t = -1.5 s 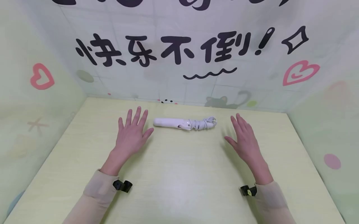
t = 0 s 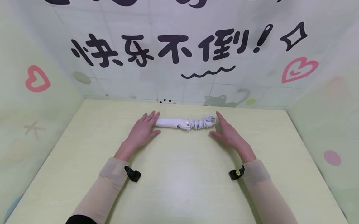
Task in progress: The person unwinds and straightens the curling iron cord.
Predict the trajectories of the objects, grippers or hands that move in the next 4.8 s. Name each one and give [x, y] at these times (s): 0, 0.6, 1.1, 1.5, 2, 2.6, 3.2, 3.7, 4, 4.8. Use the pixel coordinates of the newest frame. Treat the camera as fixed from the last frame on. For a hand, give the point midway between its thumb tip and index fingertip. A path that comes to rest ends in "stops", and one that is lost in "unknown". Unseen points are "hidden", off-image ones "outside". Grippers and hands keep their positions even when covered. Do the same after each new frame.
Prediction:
left hand: [155, 122] [156, 121] [157, 121] [160, 121] [161, 122] [160, 123] [162, 124] [161, 127] [161, 127] [159, 125]

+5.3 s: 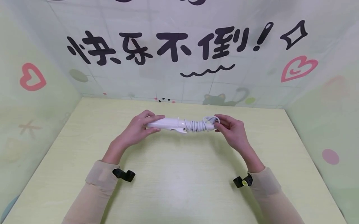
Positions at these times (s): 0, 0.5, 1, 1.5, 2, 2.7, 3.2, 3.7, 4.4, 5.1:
right hand: [209, 121] [210, 120] [210, 122] [209, 123] [211, 122] [210, 124] [211, 121] [212, 121] [214, 119] [209, 128]

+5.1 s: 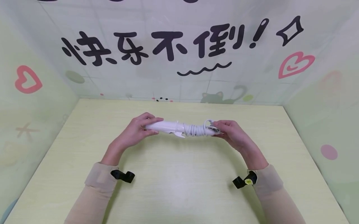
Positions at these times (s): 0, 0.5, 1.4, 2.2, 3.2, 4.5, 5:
white curling iron with cord: [179, 128] [178, 130] [177, 130] [176, 129] [173, 125] [168, 123] [168, 124]
left hand: [155, 127] [154, 129] [154, 129] [152, 128] [149, 125] [144, 124] [143, 125]
right hand: [207, 127] [206, 130] [209, 124] [211, 123] [220, 122] [227, 126] [229, 129]

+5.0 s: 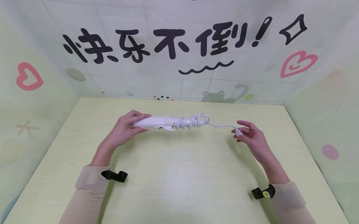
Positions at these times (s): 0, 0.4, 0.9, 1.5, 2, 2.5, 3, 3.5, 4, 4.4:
right hand: [231, 128] [228, 132] [220, 136] [212, 129] [209, 133] [216, 132] [222, 134] [229, 135] [232, 133] [231, 131]

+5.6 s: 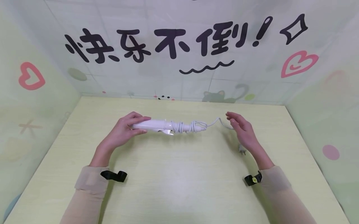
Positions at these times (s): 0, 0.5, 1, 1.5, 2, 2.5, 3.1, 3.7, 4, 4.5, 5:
right hand: [223, 116] [214, 119] [212, 125] [214, 130] [219, 128] [228, 127] [233, 127] [233, 125] [233, 123] [227, 114] [209, 118]

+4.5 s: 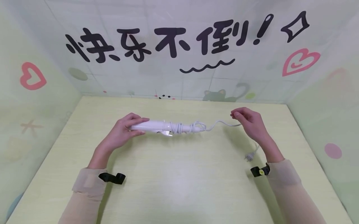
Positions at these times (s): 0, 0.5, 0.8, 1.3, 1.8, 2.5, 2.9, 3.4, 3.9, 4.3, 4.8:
right hand: [227, 113] [210, 117] [206, 120] [207, 128] [211, 132] [223, 126] [230, 126] [230, 127] [226, 125] [222, 123] [212, 121]

